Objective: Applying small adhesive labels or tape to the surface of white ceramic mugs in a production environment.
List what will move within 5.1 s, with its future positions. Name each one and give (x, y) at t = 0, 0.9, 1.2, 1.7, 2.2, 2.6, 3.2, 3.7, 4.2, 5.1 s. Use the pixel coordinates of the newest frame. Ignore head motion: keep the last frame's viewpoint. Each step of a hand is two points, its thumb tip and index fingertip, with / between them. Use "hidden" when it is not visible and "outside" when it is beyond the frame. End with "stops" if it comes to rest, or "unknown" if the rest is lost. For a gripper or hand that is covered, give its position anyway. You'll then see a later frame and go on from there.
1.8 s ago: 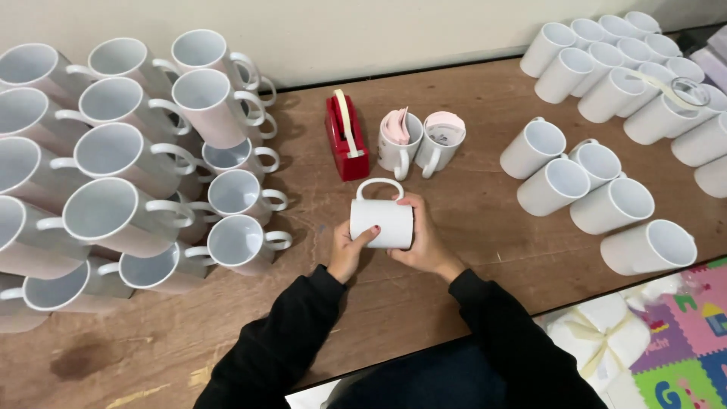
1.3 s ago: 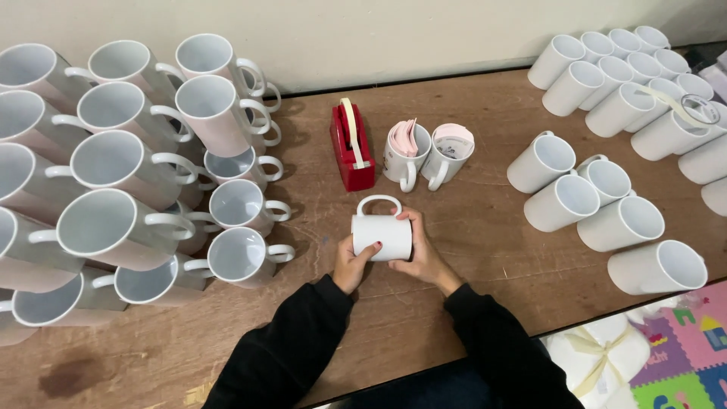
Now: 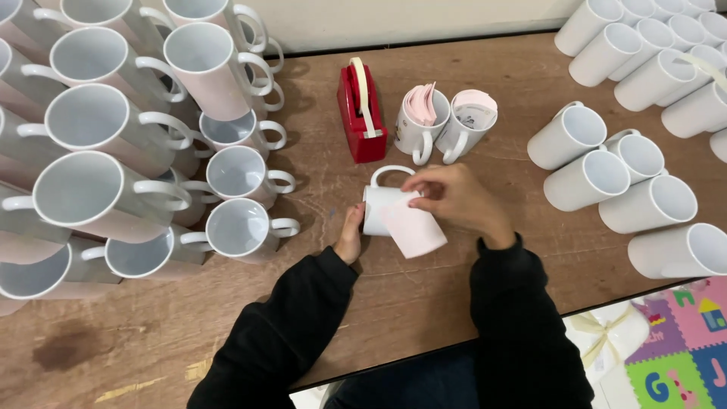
pink paper label: (412, 226) (402, 213) stops
left hand: (367, 205)/(381, 204) (388, 210)/(358, 188) (406, 229)/(396, 185) (405, 234)/(397, 193) (405, 236)/(398, 195) (404, 235)/(395, 195) (404, 235)/(395, 195) (404, 235)/(395, 195) (405, 235)/(397, 194) (400, 239)/(394, 198)
right hand: (409, 205)/(406, 187) (412, 235)/(412, 197) (414, 236)/(413, 197) (436, 220)/(428, 186) (433, 214)/(428, 190) (432, 209)/(435, 206) (451, 198)/(449, 209) (458, 199)/(453, 192) (432, 215)/(428, 189) (435, 214)/(429, 195)

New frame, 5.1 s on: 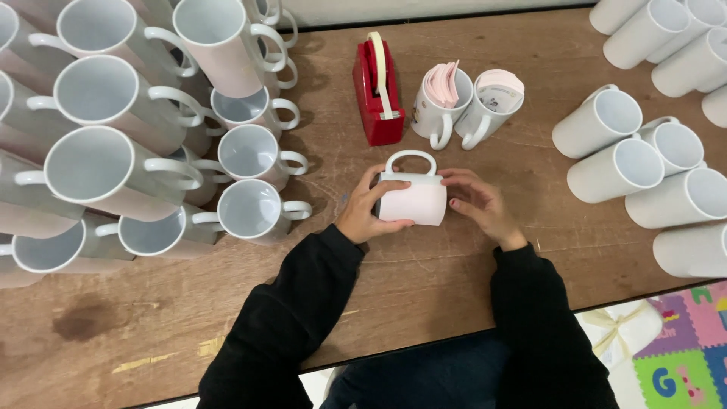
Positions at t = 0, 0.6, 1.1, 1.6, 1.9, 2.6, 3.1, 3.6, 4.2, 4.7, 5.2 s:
pink paper label: (413, 203) (405, 203) (406, 205) (406, 204) (404, 203) (415, 203) (413, 206) (406, 207) (409, 207) (415, 193) (415, 183)
small piece of tape: hidden hidden hidden (387, 127) (392, 131) (471, 190) (427, 190) (412, 187) (413, 184) (418, 173) hidden
left hand: (411, 225)/(407, 183) (407, 224)/(403, 185) (406, 226)/(401, 186) (407, 225)/(402, 185) (408, 224)/(401, 184) (416, 225)/(409, 185) (415, 227)/(410, 188) (412, 226)/(408, 186) (413, 228)/(408, 189) (416, 214)/(406, 167) (409, 198)/(399, 203)
right hand: (449, 201)/(444, 180) (392, 112)/(391, 111) (390, 126)/(390, 126) (385, 127)/(386, 127) (390, 131)/(391, 133) (456, 218)/(476, 188) (430, 194)/(430, 189) (414, 190)/(420, 187) (413, 177)/(449, 150) (423, 218)/(429, 172) (424, 209)/(426, 161)

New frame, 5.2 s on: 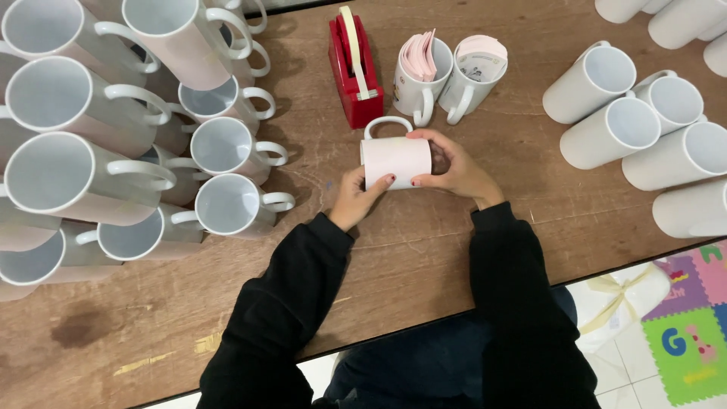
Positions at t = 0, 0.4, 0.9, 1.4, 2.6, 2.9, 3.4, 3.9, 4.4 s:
white ceramic mug: (395, 164) (396, 167) (365, 185) (367, 184) (366, 184) (368, 185) (364, 184) (365, 183) (374, 196)
pink paper label: (398, 161) (398, 165) (367, 183) (369, 182) (368, 182) (369, 183) (366, 181) (367, 181) (375, 194)
small piece of tape: hidden hidden hidden hidden (389, 156) (376, 208) (371, 205) hidden hidden
left hand: (393, 178)/(384, 184) (396, 181)/(387, 188) (368, 199)/(360, 206) (365, 204)/(359, 210) (366, 200)/(358, 208) (369, 202)/(361, 209) (368, 202)/(362, 205) (368, 198)/(364, 203) (375, 216)/(368, 204)
right hand: (408, 188)/(406, 138) (412, 192)/(409, 140) (386, 211)/(376, 158) (364, 87)/(361, 86) (391, 160)/(391, 154) (381, 206)/(384, 194) (370, 194)/(386, 183) (364, 206)/(376, 162) (379, 234)/(404, 153)

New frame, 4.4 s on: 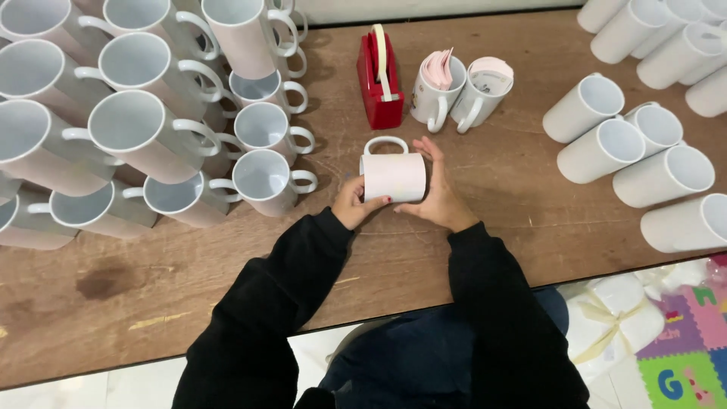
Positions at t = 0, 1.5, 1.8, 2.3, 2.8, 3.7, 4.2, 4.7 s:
white ceramic mug: (393, 178) (423, 166) (425, 164) (425, 167) (426, 166) (430, 159) stops
pink paper label: hidden hidden (500, 60) (437, 144) (434, 126) (431, 154) stops
left hand: (393, 196)/(386, 187) (422, 169)/(421, 171) (425, 168)/(425, 169) (411, 155)/(417, 167) (417, 162)/(422, 173) (429, 160)/(405, 119) (436, 172)/(429, 143) (435, 173)/(429, 144)
right hand: (394, 213)/(423, 140) (493, 78)/(507, 67) (511, 65)/(517, 62) (437, 152)/(434, 147) (439, 166)/(444, 141) (436, 176)/(447, 141) (441, 188)/(449, 138) (457, 161)/(458, 135)

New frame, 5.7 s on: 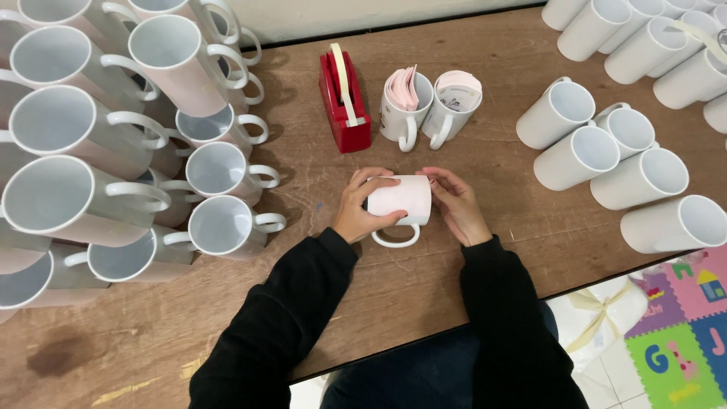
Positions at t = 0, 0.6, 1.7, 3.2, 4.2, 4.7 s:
white ceramic mug: (399, 200) (380, 203) (397, 201) (398, 201) (398, 213) (384, 217)
pink paper label: (399, 197) (379, 201) (397, 198) (398, 196) (400, 212) (385, 223)
small piece of tape: hidden hidden (446, 164) (402, 214) hidden hidden
left hand: (406, 214)/(398, 182) (402, 214)/(394, 184) (405, 215)/(395, 185) (403, 212)/(395, 184) (387, 190)/(383, 199) (391, 204)/(382, 210)
right hand: (430, 180)/(423, 166) (352, 118)/(351, 120) (447, 164)/(449, 159) (401, 210)/(423, 174) (403, 246)/(422, 188) (389, 270)/(420, 200)

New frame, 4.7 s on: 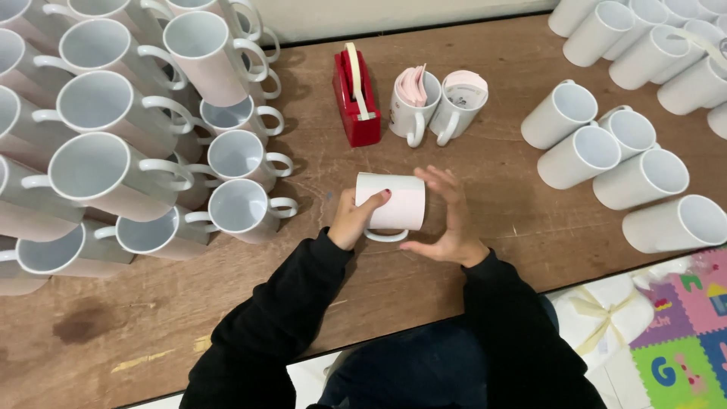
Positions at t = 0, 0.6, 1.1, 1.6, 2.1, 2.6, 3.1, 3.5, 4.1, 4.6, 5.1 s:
white ceramic mug: (391, 202) (339, 194) (338, 195) (347, 196) (366, 215) (372, 225) (369, 213) (283, 186) (200, 107) (202, 106) (234, 106)
pink paper label: (392, 208) (345, 204) (345, 205) (356, 208) (371, 227) (376, 235) (373, 211) hidden hidden hidden hidden
small piece of tape: hidden hidden (368, 127) (370, 192) (372, 215) hidden hidden hidden hidden hidden hidden
left hand: (398, 189)/(389, 196) (344, 191)/(340, 209) (344, 192)/(339, 208) (356, 196)/(350, 215) (376, 215)/(367, 235) (386, 224)/(368, 248) (346, 184)/(368, 188) (313, 208)/(291, 152) (260, 168)/(239, 144) (262, 154)/(238, 142) (549, 178)/(556, 161)
right hand: (395, 249)/(425, 181) (365, 110)/(365, 112) (368, 126)/(369, 129) (371, 189)/(375, 190) (375, 210)/(394, 180) (381, 214)/(413, 187) (379, 278)/(388, 257) (339, 208)/(332, 197) (254, 104)/(249, 107) (264, 128)/(263, 87) (546, 184)/(559, 165)

